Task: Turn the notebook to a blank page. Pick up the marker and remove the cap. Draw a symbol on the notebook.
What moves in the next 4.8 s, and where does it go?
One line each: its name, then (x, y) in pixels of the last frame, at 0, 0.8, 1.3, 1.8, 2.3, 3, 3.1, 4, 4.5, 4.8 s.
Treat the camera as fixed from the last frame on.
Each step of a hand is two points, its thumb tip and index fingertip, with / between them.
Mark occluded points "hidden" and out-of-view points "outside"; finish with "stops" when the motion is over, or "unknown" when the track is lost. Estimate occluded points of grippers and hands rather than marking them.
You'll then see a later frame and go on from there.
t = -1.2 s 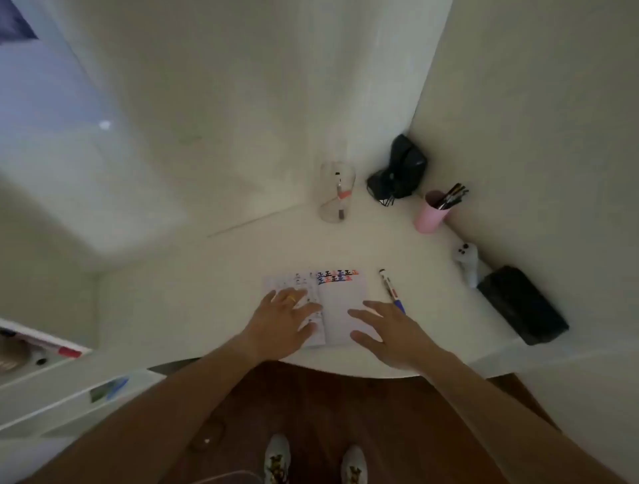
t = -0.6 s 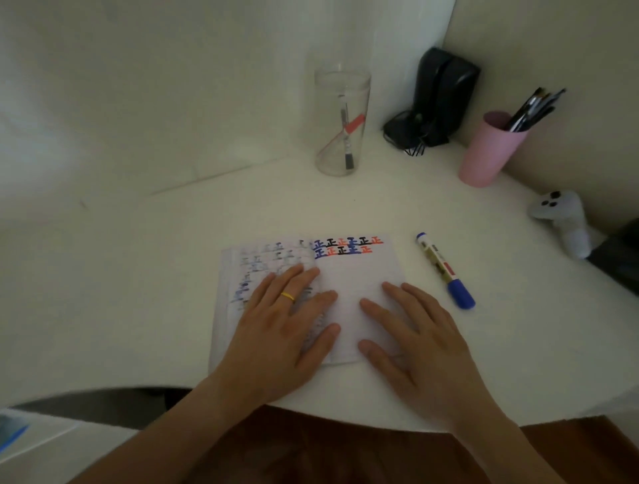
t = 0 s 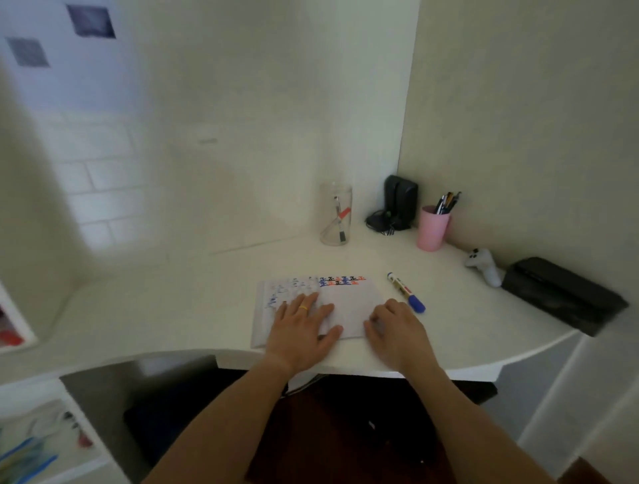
white marker with blue end: (402, 288) (383, 299) (361, 253) (364, 256) (370, 251) (368, 252) (368, 251) (396, 271) stops
blue marker cap: (416, 304) (394, 316) (372, 274) (337, 266) (345, 263) (346, 262) (345, 264) (333, 281) stops
left hand: (340, 327)/(330, 306) (337, 325)/(329, 300) (332, 270)/(322, 275) (341, 254)/(340, 252) (345, 251)/(340, 264) (339, 251)/(336, 257) (341, 255)/(340, 259) (334, 279)/(332, 274) stops
right hand: (368, 323)/(375, 324) (384, 315)/(384, 318) (363, 256)/(354, 256) (347, 255)/(345, 253) (355, 243)/(348, 255) (353, 243)/(347, 254) (353, 242)/(348, 254) (370, 272)/(369, 274) stops

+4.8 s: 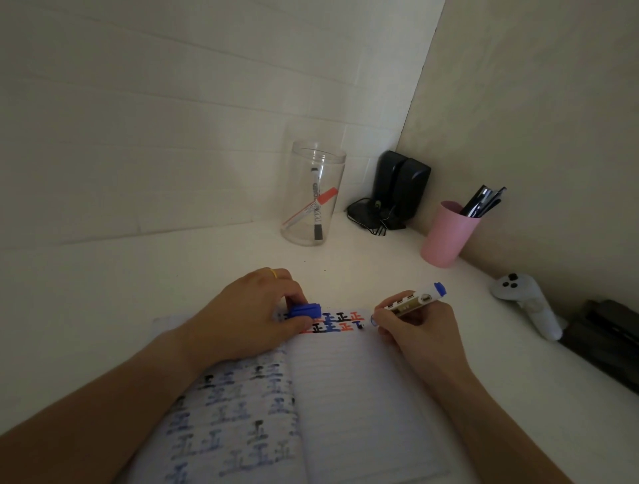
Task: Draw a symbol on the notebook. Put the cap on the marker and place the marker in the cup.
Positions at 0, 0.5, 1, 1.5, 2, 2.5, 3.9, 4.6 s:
white marker with blue end: (406, 304) (404, 305) (411, 304) (399, 279) (366, 276) (348, 287) (355, 115) (314, 199)
blue marker cap: (305, 311) (304, 311) (304, 311) (302, 305) (290, 271) (298, 279) (327, 121) hidden
left hand: (315, 319)/(309, 308) (315, 318)/(310, 306) (316, 319)/(309, 308) (312, 311)/(307, 300) (288, 276)/(293, 264) (293, 284)/(302, 273) (267, 243)/(263, 220) (265, 243)/(260, 237)
right hand: (378, 315)/(378, 319) (375, 313)/(374, 315) (381, 315)/(380, 319) (370, 284)/(367, 280) (359, 273)/(353, 268) (342, 284)/(338, 278) (373, 107)/(388, 94) (330, 158)/(333, 148)

